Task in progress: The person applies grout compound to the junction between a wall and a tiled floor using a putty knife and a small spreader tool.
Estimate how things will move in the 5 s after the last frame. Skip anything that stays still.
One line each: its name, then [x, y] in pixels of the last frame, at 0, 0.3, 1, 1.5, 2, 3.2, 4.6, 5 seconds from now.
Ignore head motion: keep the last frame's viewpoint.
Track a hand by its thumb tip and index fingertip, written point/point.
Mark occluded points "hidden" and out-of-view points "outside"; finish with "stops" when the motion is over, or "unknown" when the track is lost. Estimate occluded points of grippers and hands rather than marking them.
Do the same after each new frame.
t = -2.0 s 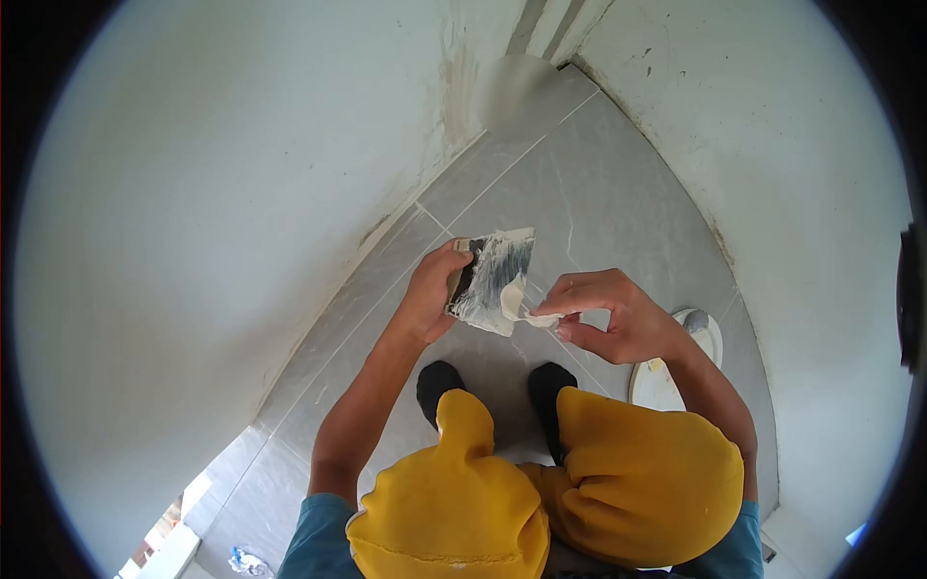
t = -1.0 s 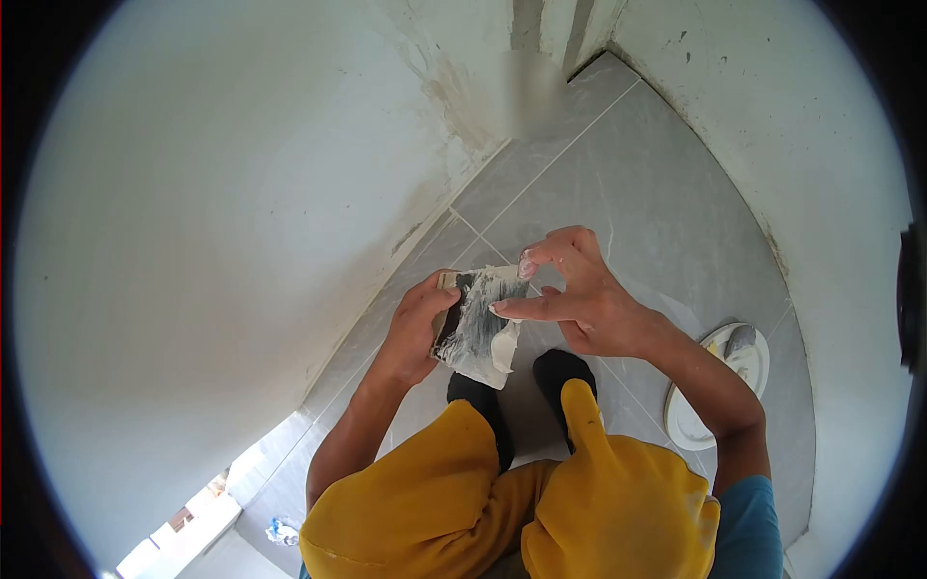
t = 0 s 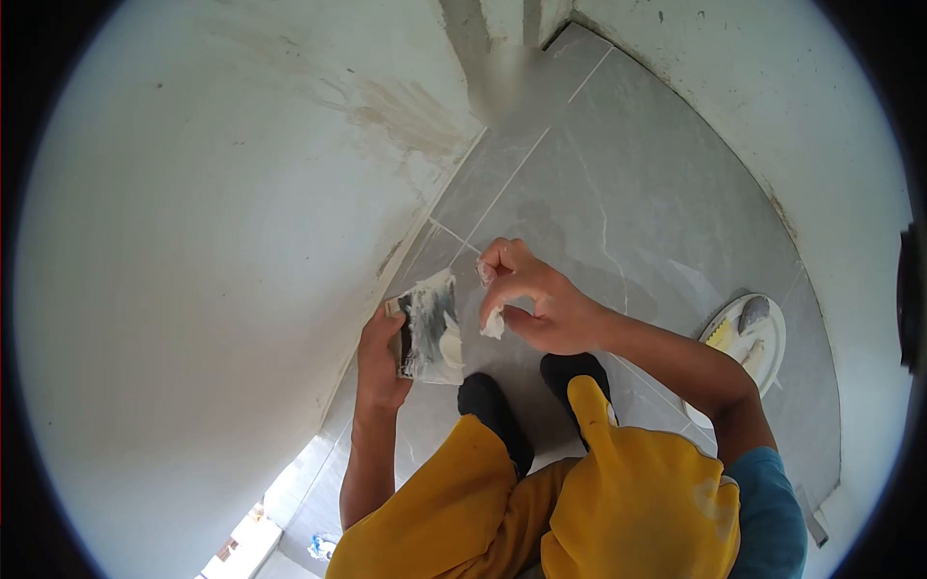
metal putty knife: [427, 330] [401, 341] [381, 361] [380, 363] [384, 359] [432, 349] [391, 352] [386, 356]
left hand: [400, 313]/[419, 294] [377, 326]/[394, 306] [358, 351]/[373, 328] [357, 349]/[371, 331] [359, 345]/[374, 327] [400, 335]/[417, 316] [372, 341]/[386, 320] [365, 345]/[379, 325]
right hand: [512, 298]/[478, 302] [517, 162]/[513, 137] [469, 190]/[467, 161] [496, 154]/[496, 123] [444, 260]/[432, 224] [486, 365]/[431, 320] [534, 98]/[533, 75] [502, 145]/[503, 120]

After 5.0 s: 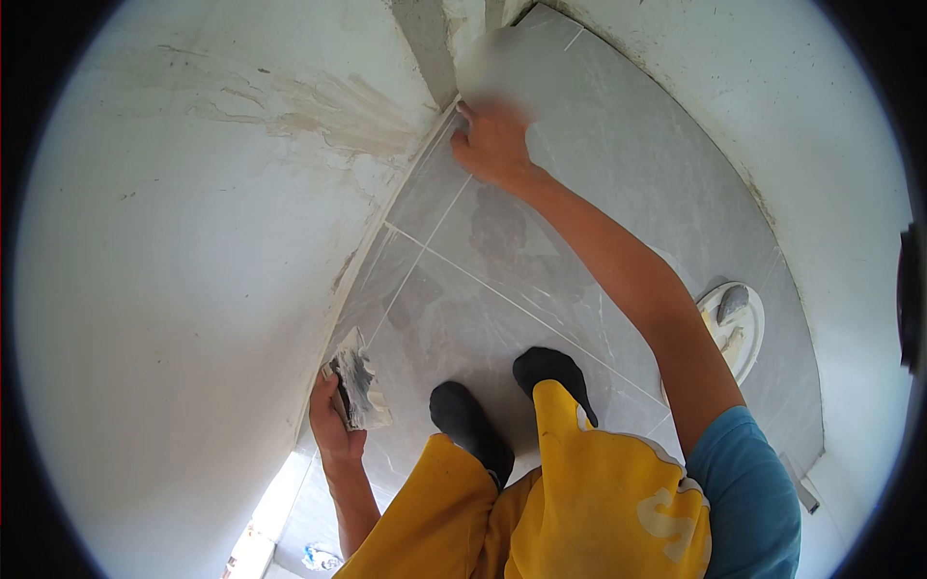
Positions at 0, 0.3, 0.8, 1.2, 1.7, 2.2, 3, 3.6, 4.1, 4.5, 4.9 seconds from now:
metal putty knife: [355, 384] [355, 386] [371, 378] [380, 369] [443, 372] [475, 374] [427, 393] [412, 380] [400, 375] [410, 364] [396, 371]
yellow plastic notched spreader: [703, 334] [703, 334] [703, 334] [703, 334] [703, 334] [703, 334] [703, 334] [703, 334] [703, 334] [708, 338] [730, 354]
left hand: [331, 375]/[343, 349] [330, 377]/[342, 351] [343, 370]/[358, 344] [358, 363]/[371, 359] [411, 359]/[434, 328] [438, 356]/[464, 331] [391, 380]/[411, 360] [381, 375]/[402, 353] [376, 358]/[390, 363] [385, 350]/[404, 348] [372, 361]/[389, 361]
right hand: [466, 131]/[465, 102] [493, 85]/[495, 55] [425, 227]/[410, 185] [476, 356]/[423, 350] [642, 352]/[628, 325] [567, 172]/[558, 117] [497, 108]/[491, 72] [475, 358]/[409, 329] [707, 334]/[699, 311] [707, 354]/[692, 332] [740, 370]/[739, 360]

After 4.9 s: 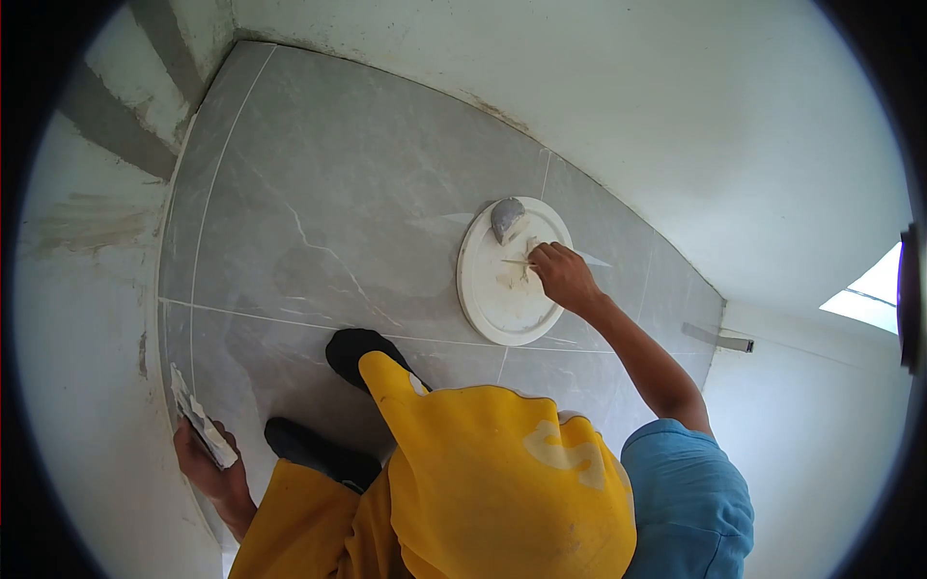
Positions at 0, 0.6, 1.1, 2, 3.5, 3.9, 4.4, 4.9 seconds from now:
metal putty knife: [201, 420] [202, 406] [214, 400] [218, 375] [183, 398] [212, 379] [164, 365] [179, 368]
yellow plastic notched spreader: [519, 262] [522, 285] [509, 294] [210, 375] [223, 71] [186, 362] [230, 319] [198, 301]
left hand: [179, 418]/[191, 413] [184, 404]/[194, 402] [183, 395]/[196, 373] [191, 381]/[198, 367] [161, 403]/[167, 378] [192, 392]/[201, 372] [158, 406]/[153, 383] [186, 397]/[171, 375]
right hand: [539, 270]/[533, 262] [532, 304]/[523, 292] [528, 301]/[523, 292] [269, 349]/[232, 373] [246, 72]/[234, 74] [229, 348]/[186, 357] [257, 309]/[249, 299] [224, 298]/[213, 288]

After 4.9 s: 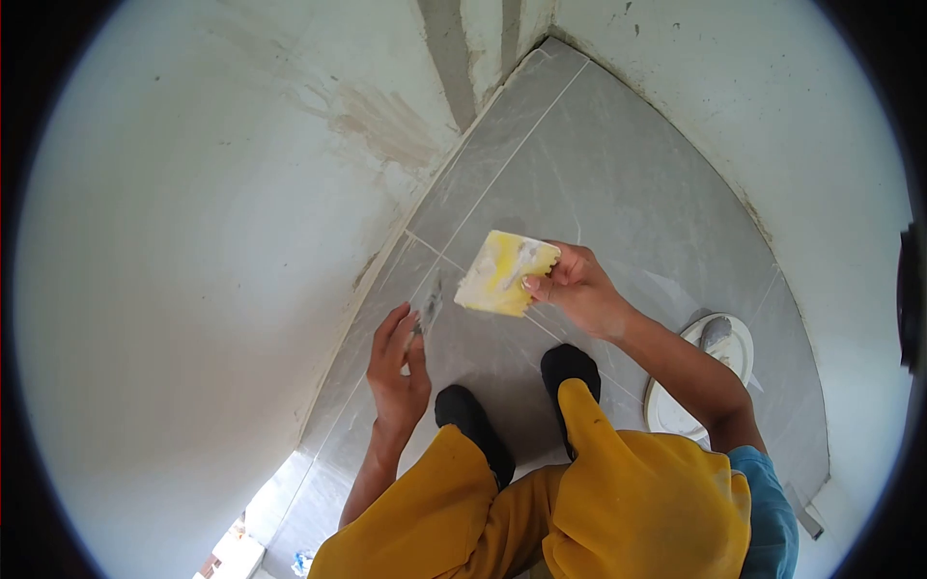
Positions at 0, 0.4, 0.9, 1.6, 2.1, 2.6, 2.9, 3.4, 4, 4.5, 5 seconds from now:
metal putty knife: [426, 311] [416, 333] [411, 335] [422, 330] [422, 321] [422, 318] [426, 321] [441, 331] [424, 331] [415, 327] [407, 333]
yellow plastic notched spreader: [507, 274] [542, 88] [536, 86] [655, 171] [723, 378] [706, 377] [712, 369] [453, 348] [492, 310] [526, 104] [489, 27]
left hand: [417, 339]/[414, 313] [384, 339]/[386, 322] [381, 341]/[383, 322] [380, 332]/[387, 315] [377, 318]/[388, 290] [373, 316]/[385, 292] [383, 317]/[397, 296] [412, 320]/[426, 315] [389, 320]/[401, 308] [385, 325]/[390, 299] [381, 323]/[391, 299]
right hand: [524, 281]/[510, 265] [569, 107]/[541, 85] [552, 100]/[541, 95] [682, 199]/[663, 179] [729, 399]/[730, 386] [708, 397]/[706, 377] [708, 406]/[702, 387] [470, 367]/[440, 331] [521, 319]/[480, 316] [554, 110]/[528, 103] [507, 37]/[489, 28]

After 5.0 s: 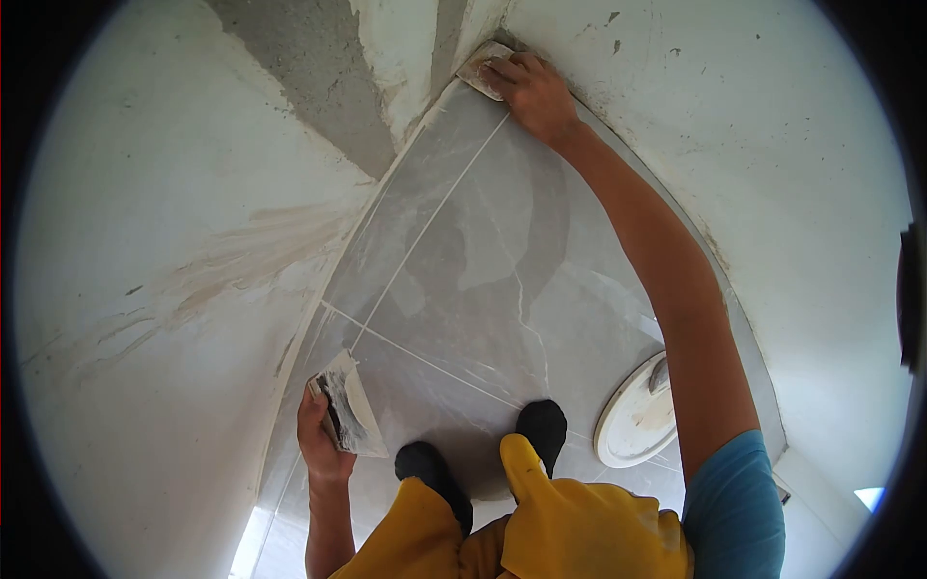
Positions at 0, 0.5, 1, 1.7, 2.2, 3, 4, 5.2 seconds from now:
metal putty knife: [345, 405] [358, 399] [357, 400] [322, 395] [319, 389] [311, 403] [349, 404] [358, 410]
yellow plastic notched spreader: [488, 69] [456, 201] [429, 386] [452, 113] [461, 103] [458, 89] [422, 361] [438, 328]
left hand: [319, 393]/[334, 367] [324, 392]/[343, 366] [325, 391]/[340, 377] [295, 386]/[307, 361] [293, 378]/[305, 355] [287, 394]/[299, 370] [321, 398]/[339, 379] [348, 426]/[345, 403]
right hand: [507, 84]/[488, 71] [503, 207]/[458, 193] [464, 389]/[420, 390] [482, 126]/[450, 112] [494, 111]/[463, 105] [478, 102]/[459, 93] [455, 374]/[410, 362] [451, 344]/[442, 324]

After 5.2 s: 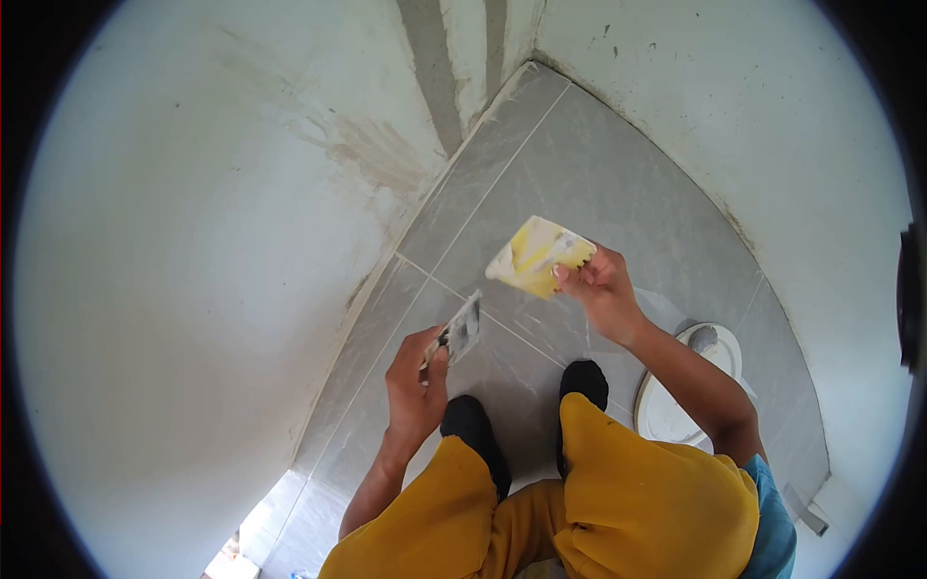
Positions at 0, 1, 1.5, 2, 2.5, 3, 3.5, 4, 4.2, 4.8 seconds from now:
metal putty knife: [455, 336] [438, 333] [443, 327] [437, 334] [450, 333] [431, 306] [430, 311] [407, 317] stops
yellow plastic notched spreader: [540, 258] [532, 77] [537, 83] [526, 83] [515, 220] [563, 284] [516, 328] [556, 83] [532, 72] [529, 87]
left hand: [443, 352]/[442, 329] [414, 337]/[411, 324] [418, 332]/[415, 317] [411, 338]/[410, 325] [421, 325]/[438, 312] [410, 338]/[396, 315] [427, 345]/[435, 346] [394, 337]/[386, 321] [381, 335]/[372, 319] [380, 332]/[375, 314]
right hand: [553, 270]/[542, 256] [548, 92]/[526, 76] [566, 98]/[541, 90] [542, 98]/[522, 84] [531, 234]/[505, 213] [580, 295]/[563, 273] [537, 336]/[516, 325] [567, 103]/[559, 85] [544, 93]/[542, 81] [548, 88]/[535, 81]

